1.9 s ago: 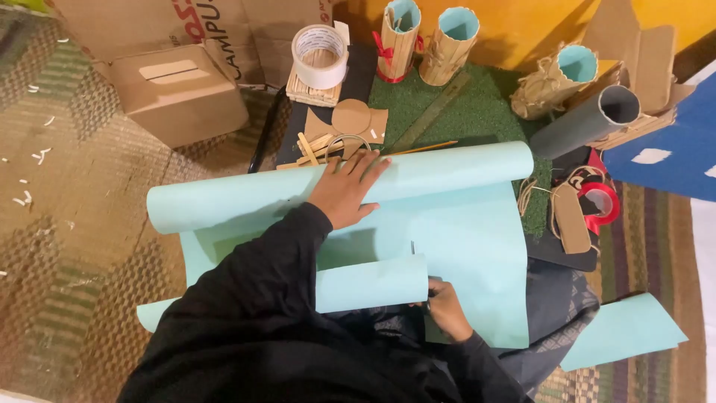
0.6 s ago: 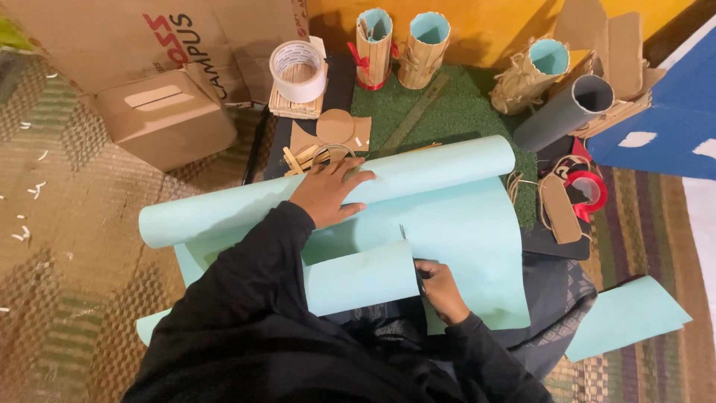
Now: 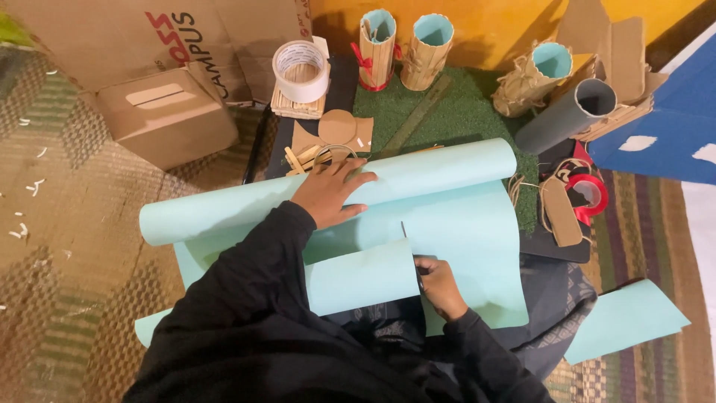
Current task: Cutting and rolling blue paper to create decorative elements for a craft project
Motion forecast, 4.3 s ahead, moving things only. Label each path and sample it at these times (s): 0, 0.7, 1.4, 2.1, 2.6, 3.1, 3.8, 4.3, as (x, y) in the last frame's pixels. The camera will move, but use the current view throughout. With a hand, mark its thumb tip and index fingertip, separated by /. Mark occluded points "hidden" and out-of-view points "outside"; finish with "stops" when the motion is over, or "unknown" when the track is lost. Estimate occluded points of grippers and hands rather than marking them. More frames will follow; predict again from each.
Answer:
large roll of light blue paper: (330, 191) (331, 189) (349, 211) (573, 175) (536, 130) (476, 147) (478, 232) (478, 232)
black-handled scissors: (415, 263) (426, 299) outside (529, 317) (502, 290) (502, 300) (410, 327) (418, 322)
left hand: (365, 205)/(376, 174) (361, 213)/(376, 172) (338, 209)/(428, 195) (553, 128)/(546, 154) (399, 191)/(401, 149) (320, 247)/(303, 231) (385, 274)/(394, 275) (390, 280)/(398, 278)
right hand: (399, 275)/(403, 267) (408, 305)/(409, 306) (652, 359)/(712, 261) (485, 334)/(503, 288) (475, 292)/(481, 266) (468, 297)/(512, 268) (393, 341)/(400, 333) (406, 328)/(400, 324)

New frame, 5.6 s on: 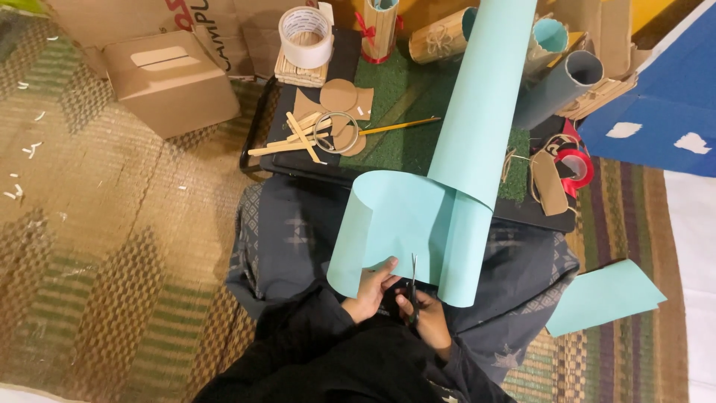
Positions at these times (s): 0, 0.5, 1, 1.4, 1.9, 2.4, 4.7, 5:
large roll of light blue paper: (478, 140) (478, 140) (478, 140) (478, 140) (478, 140) (478, 140) (664, 95) outside
black-handled scissors: (414, 291) (415, 289) (414, 284) (417, 277) (414, 284) (470, 301) (550, 286) (613, 328)
cut piece of light blue paper: (386, 229) (387, 231) (388, 233) (391, 236) (377, 228) (365, 225) (401, 216) (401, 216)
left hand: (392, 262)/(398, 264) (395, 266)/(396, 270) (393, 269)/(395, 256) (394, 273)/(397, 265) (390, 267)/(391, 262) (382, 285)/(385, 287) (403, 180)/(403, 135) (393, 224)/(383, 181)
right hand: (400, 298)/(397, 295) (406, 292)/(397, 297) (402, 289)/(400, 293) (404, 284)/(410, 294) (408, 288)/(397, 295) (445, 314)/(457, 285) (505, 285)/(556, 270) (569, 314)/(612, 292)

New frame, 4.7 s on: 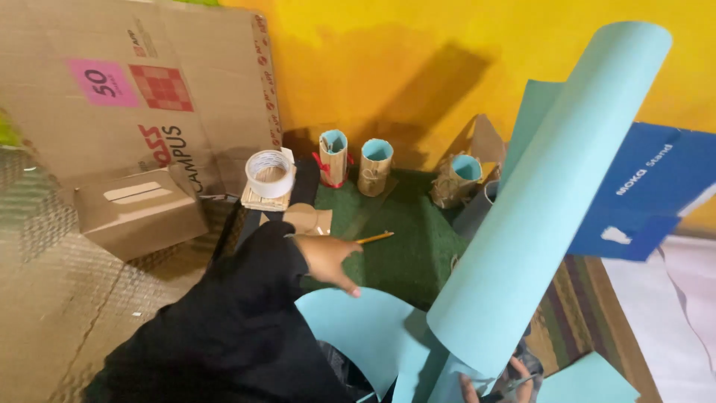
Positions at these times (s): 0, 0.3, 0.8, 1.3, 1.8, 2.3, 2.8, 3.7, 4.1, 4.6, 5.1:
large roll of light blue paper: (543, 213) (604, 274) (623, 292) (453, 238) (410, 266) (406, 254) stops
black-handled scissors: (512, 383) outside outside (483, 332) (444, 321) outside outside (382, 401) (386, 402) stops
cut piece of light blue paper: (358, 325) (358, 325) (435, 328) (309, 327) (307, 331) (319, 340) (324, 344) (323, 339) (318, 345) (317, 345) (321, 351)
left hand: (355, 289)/(354, 245) (340, 344)/(326, 305) (413, 388)/(424, 357) (330, 382)/(330, 346) (319, 377)/(329, 369) (338, 395)/(343, 383) (342, 402)/(338, 380) (340, 399)/(337, 381) (339, 398)/(331, 381) (341, 402)/(340, 390) outside
right hand: (471, 385)/(514, 363) outside/(571, 382) outside/(565, 369) (452, 343)/(469, 305) (417, 328)/(438, 294) outside outside (378, 399)/outside outside outside outside

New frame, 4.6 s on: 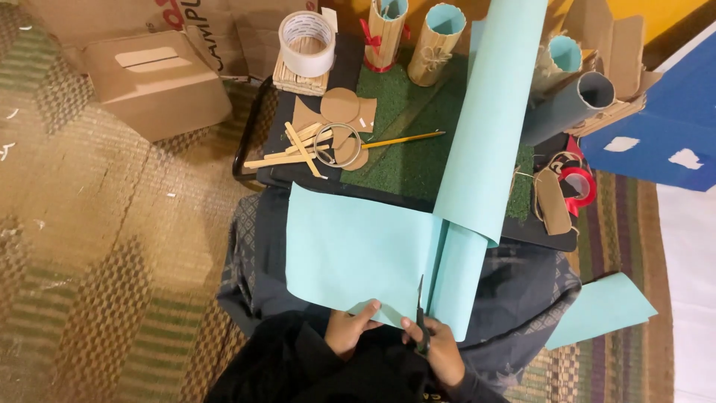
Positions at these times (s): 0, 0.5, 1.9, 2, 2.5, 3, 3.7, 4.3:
black-handled scissors: (421, 316) (424, 314) (436, 335) (436, 329) (437, 320) (437, 313) (437, 358) (457, 306)
cut piece of light blue paper: (356, 253) (365, 259) (375, 263) stops
left hand: (374, 306)/(371, 295) (379, 348)/(358, 352) (417, 316)/(430, 288) stops
right hand: (406, 319)/(407, 340) (409, 319)/(413, 343) (422, 352)/(423, 353) (424, 340)/(431, 356) (425, 326)/(432, 310) (429, 321)/(433, 311) (424, 367)/(437, 373) (446, 304)/(461, 326)

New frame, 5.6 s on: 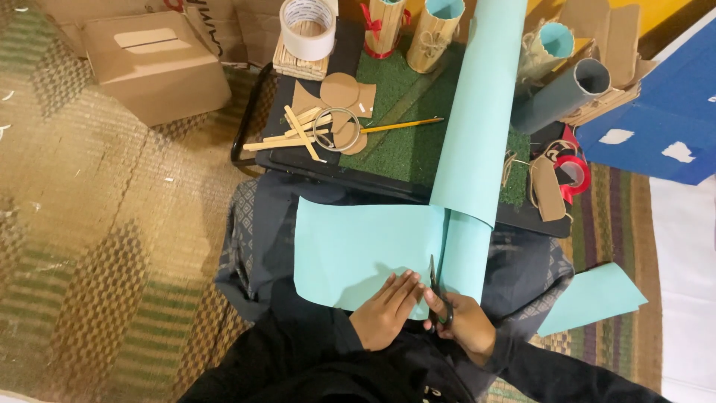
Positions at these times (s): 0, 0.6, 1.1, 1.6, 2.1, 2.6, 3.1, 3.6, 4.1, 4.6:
black-handled scissors: (436, 293) (437, 289) (435, 284) (436, 278) (437, 275) (439, 271) (439, 275) (436, 269) (436, 258) (435, 252)
right hand: (428, 289)/(427, 313) (429, 287)/(428, 306) (425, 282)/(429, 301) (425, 277)/(432, 300) (425, 274)/(428, 293) (427, 266)/(432, 288) (424, 272)/(426, 291) (423, 266)/(428, 286) (423, 255)/(429, 277) (421, 250)/(426, 268)

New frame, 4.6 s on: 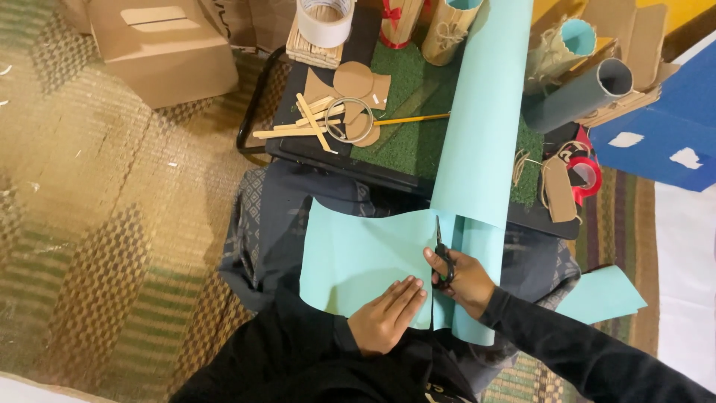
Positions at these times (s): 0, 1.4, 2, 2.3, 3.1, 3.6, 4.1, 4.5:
large roll of light blue paper: (479, 165) (479, 165) (479, 165) (479, 165) (479, 165) (480, 172) (526, 141) (713, 91)
black-handled scissors: (441, 253) (472, 237) (459, 233) (455, 233) (523, 277) (512, 233) (518, 256) (677, 258)
cut piece of light blue paper: (367, 264) (360, 262) (366, 262) (365, 264) (358, 262) (371, 262) (358, 232) (358, 232)
left hand: (412, 312)/(421, 289) (402, 313)/(409, 290) (404, 312)/(410, 291) (404, 315)/(411, 294) (398, 314)/(404, 292) (385, 326)/(409, 293) (468, 257)/(459, 216) (614, 250)/(624, 197)
right hand: (428, 250)/(431, 268) (454, 245)/(478, 263) (446, 245)/(467, 254) (441, 243)/(460, 255) (501, 295)/(503, 256) (480, 227)/(507, 217) (485, 250)/(519, 241) (625, 235)/(676, 241)

